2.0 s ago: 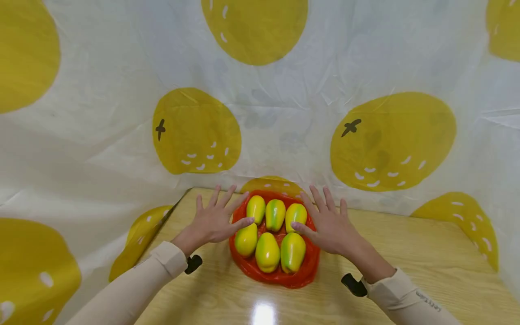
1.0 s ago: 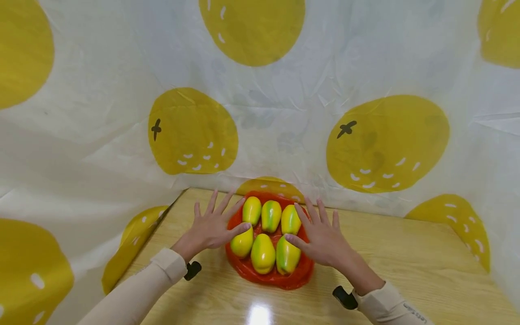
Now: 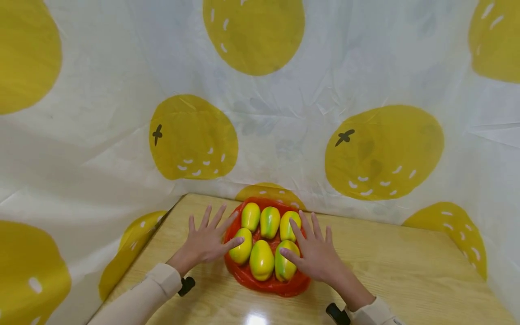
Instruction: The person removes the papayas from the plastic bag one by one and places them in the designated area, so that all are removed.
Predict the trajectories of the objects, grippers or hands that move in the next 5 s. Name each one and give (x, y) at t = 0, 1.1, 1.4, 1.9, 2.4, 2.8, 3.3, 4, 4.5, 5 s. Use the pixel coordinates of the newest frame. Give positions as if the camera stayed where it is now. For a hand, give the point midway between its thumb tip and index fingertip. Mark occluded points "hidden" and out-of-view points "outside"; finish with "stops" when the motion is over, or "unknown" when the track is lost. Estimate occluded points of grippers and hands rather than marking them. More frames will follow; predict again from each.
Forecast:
left hand: (244, 226) (241, 232) (241, 233) (239, 227) (237, 226) (237, 235) (237, 238) stops

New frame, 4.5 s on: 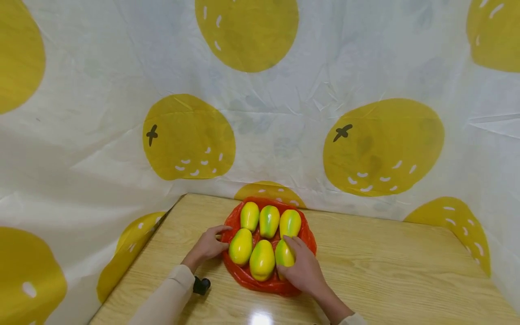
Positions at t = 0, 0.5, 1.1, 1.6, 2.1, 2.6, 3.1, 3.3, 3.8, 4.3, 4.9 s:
yellow-green papaya: (286, 258) (290, 251) (303, 243) (315, 239) (329, 235) (342, 235) (354, 235) (358, 235) (368, 235) (375, 231) (383, 232)
right hand: (285, 253) (291, 243) (306, 234) (318, 230) (331, 227) (344, 228) (356, 227) (360, 227) (371, 228) (378, 223) (386, 224)

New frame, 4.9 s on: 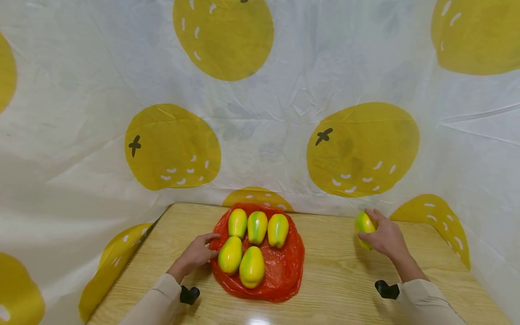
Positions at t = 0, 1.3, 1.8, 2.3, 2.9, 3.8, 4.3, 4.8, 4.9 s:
yellow-green papaya: (367, 231) (377, 237) (381, 239) (384, 241) (386, 241) (382, 240) stops
right hand: (370, 223) (382, 229) (386, 231) (389, 232) (392, 231) (389, 230) (382, 227) (377, 226) (376, 227)

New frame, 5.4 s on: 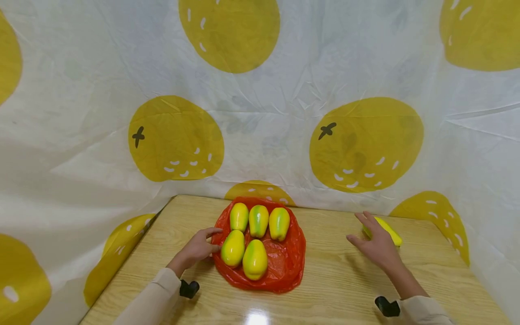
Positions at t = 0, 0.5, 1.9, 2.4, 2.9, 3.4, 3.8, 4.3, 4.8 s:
right hand: (358, 227) (335, 232) (293, 238) (280, 242) (267, 249) (257, 250) (252, 252) (252, 255) (255, 258)

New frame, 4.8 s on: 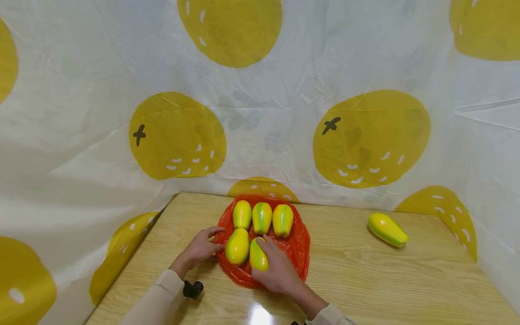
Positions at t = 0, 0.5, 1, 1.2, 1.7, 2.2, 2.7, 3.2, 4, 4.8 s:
yellow-green papaya: (261, 256) (268, 253) (279, 248) (284, 246) (296, 240) (311, 237) (324, 234) (331, 232) (343, 228) (351, 226)
right hand: (259, 256) (267, 252) (280, 246) (284, 244) (296, 238) (312, 235) (325, 233) (332, 230) (343, 227) (351, 224)

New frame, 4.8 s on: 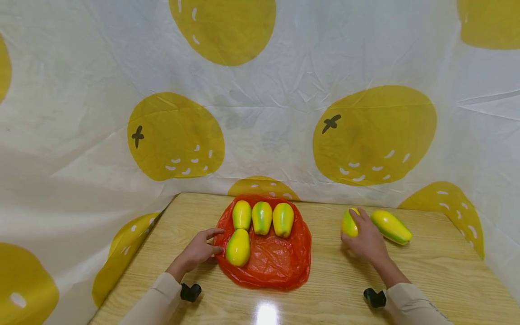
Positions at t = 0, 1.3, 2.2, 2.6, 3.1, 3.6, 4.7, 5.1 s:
yellow-green papaya: (352, 226) (359, 225) (360, 225) (360, 226) (361, 228) stops
right hand: (353, 223) (359, 223) (359, 224) (359, 226) (359, 228) (357, 228) (309, 232) (290, 238)

